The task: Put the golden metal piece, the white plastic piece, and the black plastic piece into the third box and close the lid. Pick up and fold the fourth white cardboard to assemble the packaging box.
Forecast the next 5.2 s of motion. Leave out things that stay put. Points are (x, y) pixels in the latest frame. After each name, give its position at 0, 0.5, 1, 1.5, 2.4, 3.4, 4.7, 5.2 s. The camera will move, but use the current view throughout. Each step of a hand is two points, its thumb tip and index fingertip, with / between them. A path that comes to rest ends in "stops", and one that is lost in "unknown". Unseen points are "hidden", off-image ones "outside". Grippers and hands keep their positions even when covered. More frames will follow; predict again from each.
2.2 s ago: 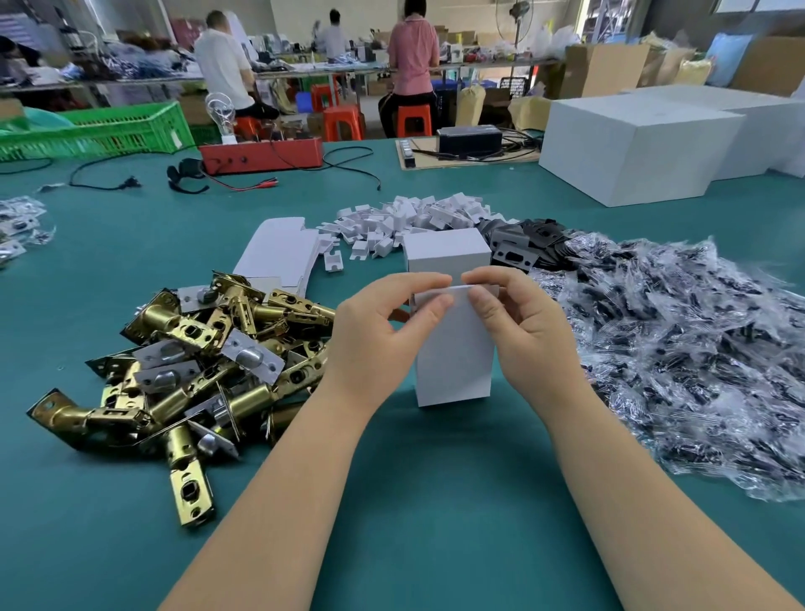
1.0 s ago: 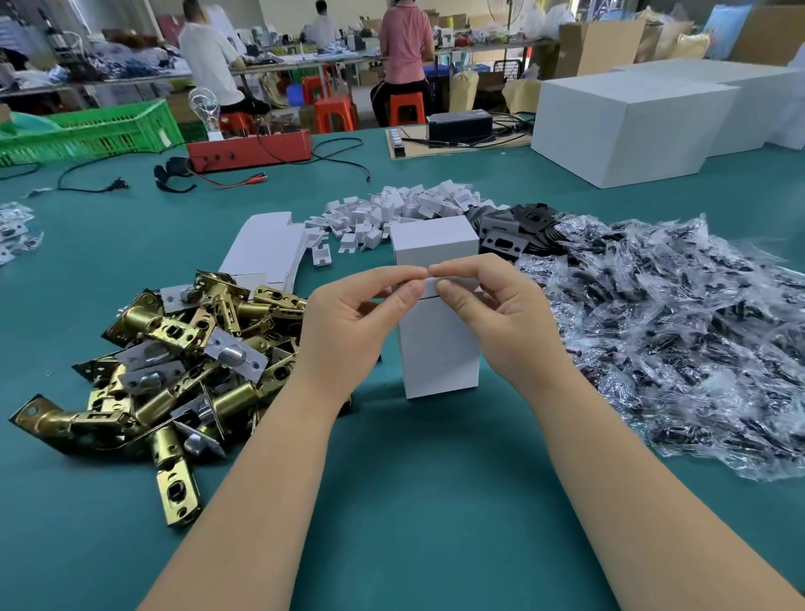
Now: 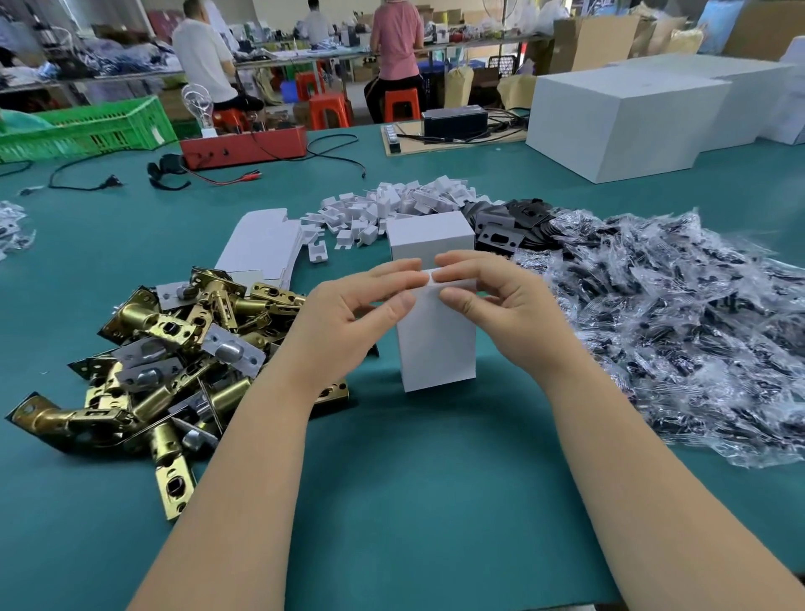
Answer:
white cardboard box: (436, 333) (428, 320) (442, 290) (432, 305) (437, 277) (452, 278) stops
white folding cardboard box: (259, 246) (259, 246) (259, 246) (259, 246) (259, 246) (251, 231) (425, 311) (388, 310)
left hand: (410, 296)/(430, 274) (408, 302)/(415, 259) (420, 318)/(417, 292) (425, 334)/(409, 304) (419, 331)/(403, 283) (286, 255)/(277, 240) (426, 283)/(425, 286) (364, 263)/(448, 285)
right hand: (437, 292)/(434, 277) (407, 335)/(440, 236) (460, 323)/(461, 272) (447, 312)/(461, 289) (429, 295)/(434, 290) (430, 318)/(419, 314) (423, 303)/(425, 283) (465, 293)/(458, 255)

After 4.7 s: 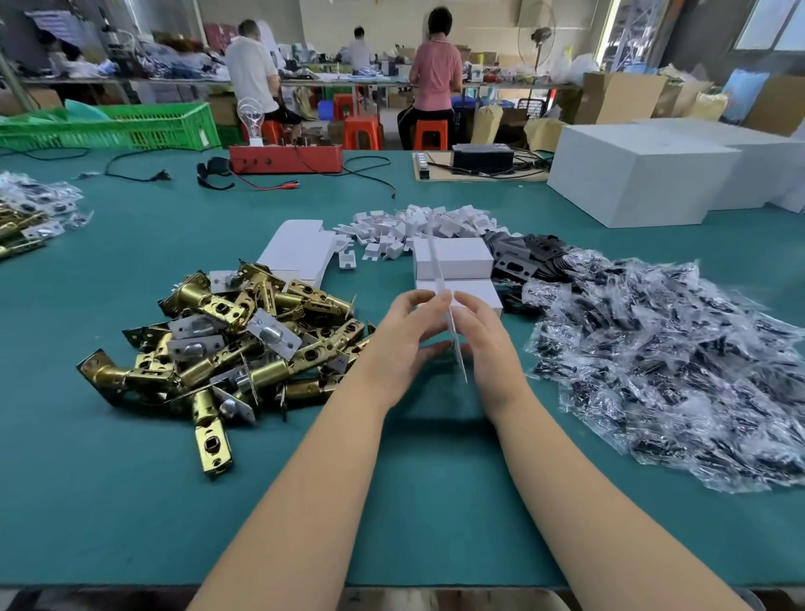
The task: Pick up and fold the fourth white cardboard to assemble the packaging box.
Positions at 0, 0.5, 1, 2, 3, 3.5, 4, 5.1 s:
white folding cardboard box: (449, 315) (421, 309) (442, 357) (456, 337) (459, 337) (457, 362) (468, 370) (453, 286)
left hand: (449, 295)/(446, 298) (400, 270)/(468, 299) (459, 320)/(488, 350) (435, 285)/(436, 320) (436, 292)/(446, 275) (421, 293)/(412, 267) (448, 289)/(464, 299) (388, 262)/(391, 237)
right hand: (444, 311)/(445, 296) (482, 306)/(479, 274) (477, 289)/(474, 322) (492, 283)/(464, 308) (470, 288)/(464, 262) (453, 299)/(446, 306) (443, 307)/(452, 293) (495, 292)/(481, 288)

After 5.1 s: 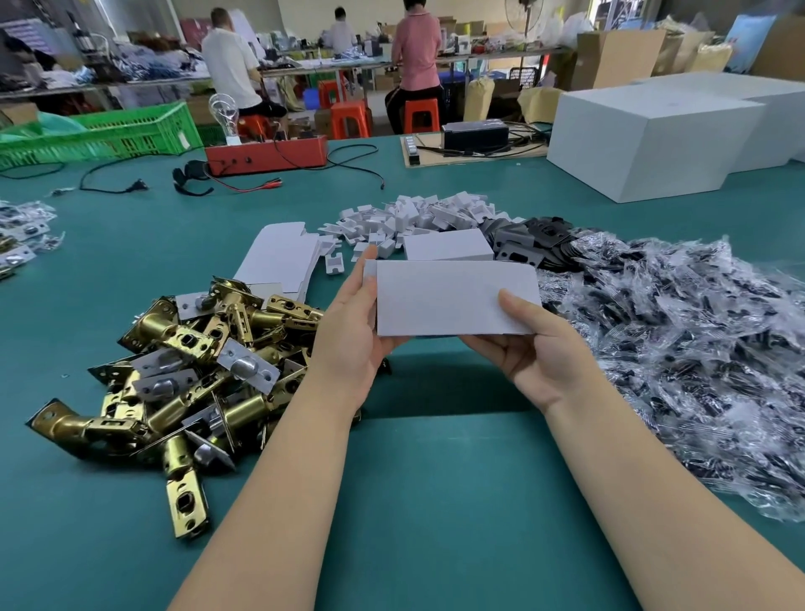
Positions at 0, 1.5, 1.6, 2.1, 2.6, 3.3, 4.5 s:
white folding cardboard box: (447, 299) (457, 301) (454, 306) (453, 343) (454, 342) (463, 348) (467, 356)
left hand: (372, 270)/(375, 241) (395, 279)/(400, 282) (394, 285)/(402, 286) (414, 271)/(444, 269) (396, 285)/(408, 265) (436, 301)/(465, 296) (433, 289)/(452, 316)
right hand: (497, 296)/(481, 291) (501, 285)/(510, 271) (505, 287)/(504, 272) (486, 284)/(489, 265) (509, 283)/(484, 281) (516, 284)/(508, 268) (512, 287)/(486, 284)

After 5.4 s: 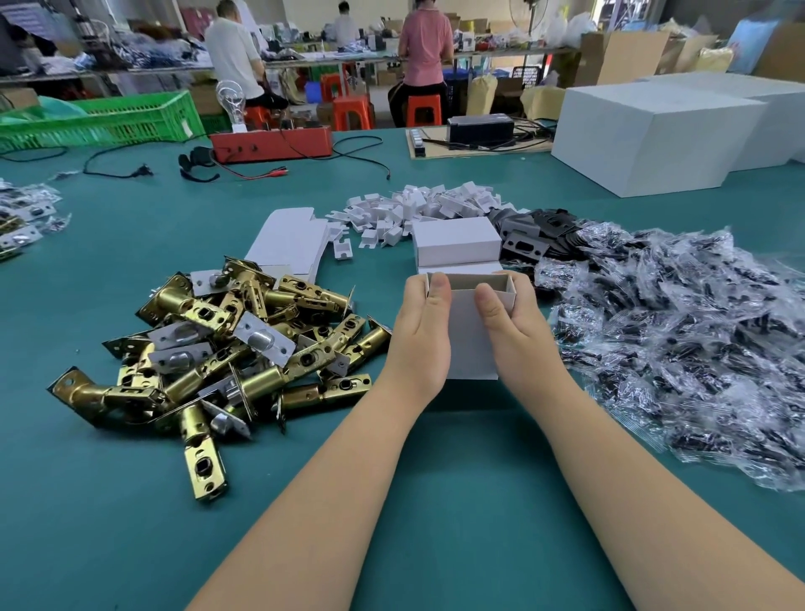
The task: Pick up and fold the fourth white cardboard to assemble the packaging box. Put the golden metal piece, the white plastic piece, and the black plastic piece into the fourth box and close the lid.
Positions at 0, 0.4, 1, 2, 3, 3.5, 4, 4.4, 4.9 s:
golden metal latch: hidden hidden hidden (446, 222) (462, 246) hidden hidden hidden hidden
small white plastic piece: (342, 249) (342, 249) (342, 249) (342, 249) hidden hidden hidden hidden (464, 215)
left hand: (438, 272)/(457, 296) (438, 268)/(456, 294) (297, 274)/(295, 280) (436, 171)/(436, 125) (469, 210)/(476, 194) (403, 250)/(411, 247) (367, 263)/(354, 253) (362, 263)/(364, 265) (466, 205)/(478, 183)
right hand: (471, 282)/(472, 288) (478, 278)/(473, 290) (479, 282)/(470, 294) (475, 286)/(469, 290) (465, 317)/(461, 294) (474, 312)/(473, 286) (470, 309)/(467, 289) stops

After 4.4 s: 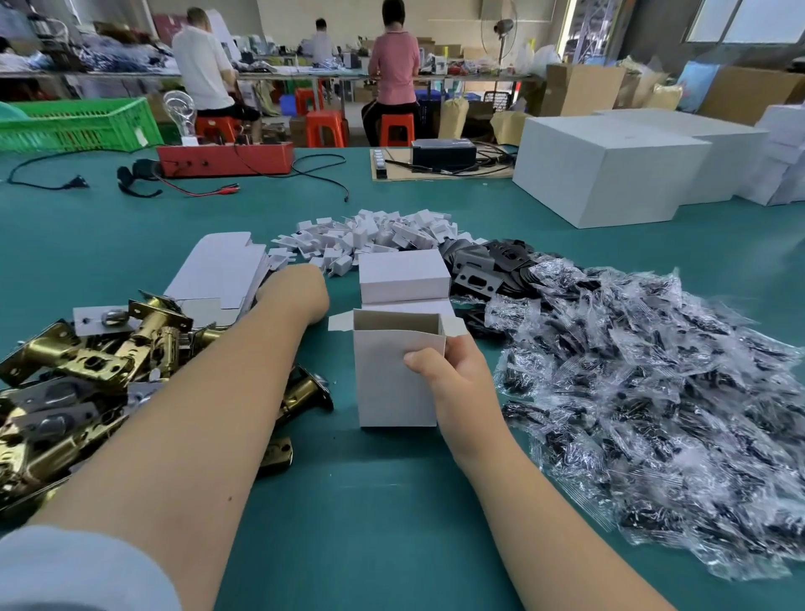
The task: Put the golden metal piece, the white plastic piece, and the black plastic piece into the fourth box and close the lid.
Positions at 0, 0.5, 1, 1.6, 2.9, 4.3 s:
small white plastic piece: hidden (394, 262) (436, 315) (432, 325) hidden hidden
left hand: (304, 296)/(305, 298) (395, 250)/(407, 227) (438, 320)/(459, 280) (428, 315)/(451, 288) (390, 332)/(395, 321) (391, 328)/(393, 318)
right hand: (406, 360)/(403, 335) (406, 360)/(406, 342) (405, 355)/(401, 323) (407, 354)/(403, 340) (486, 259)/(479, 254) (491, 260)/(501, 280)

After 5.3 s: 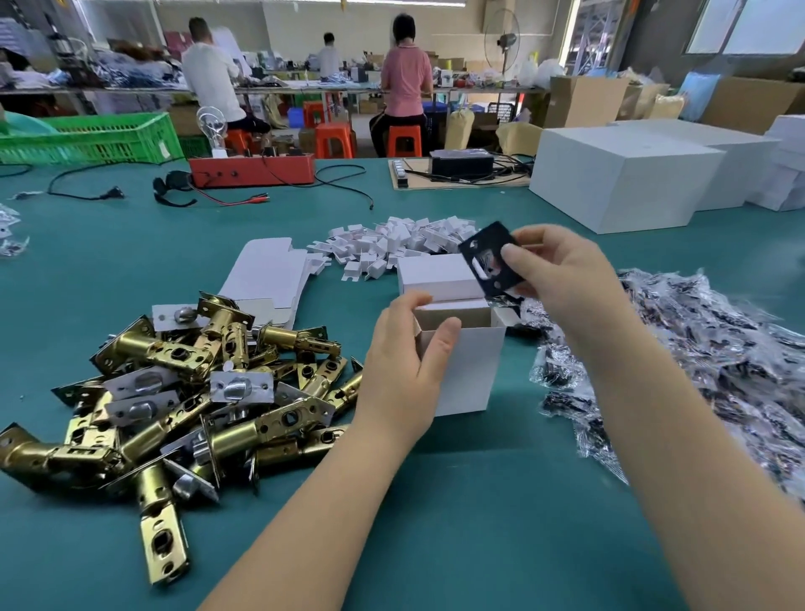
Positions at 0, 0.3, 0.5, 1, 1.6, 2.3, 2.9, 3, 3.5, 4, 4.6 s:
white folding cardboard box: (462, 364) (466, 363) (461, 375) (463, 371) (465, 370) (453, 370) (458, 369) (459, 369) (460, 371) (474, 396) (480, 410)
black plastic plate: (492, 259) (507, 287) (503, 297) (497, 296) (517, 279) (448, 323) (452, 325) (451, 324) (452, 322) (473, 309) hidden
left hand: (454, 319)/(438, 293) (456, 350)/(456, 339) (425, 380)/(470, 378) (442, 363)/(465, 337) (452, 355)/(477, 343) (446, 352)/(451, 316) (451, 340)/(443, 334) (456, 342)/(455, 335) (449, 341)/(455, 330) (462, 345)/(464, 349) (474, 373)/(474, 363)
right hand: (503, 247)/(501, 241) (522, 276)/(516, 263) (516, 285)/(512, 272) (512, 290)/(507, 277) (539, 277)/(540, 263) (474, 317)/(465, 308) (484, 308)/(469, 310) (474, 313)/(466, 322) (480, 312)/(469, 315) (500, 291)/(490, 328) (558, 315)/(543, 306)

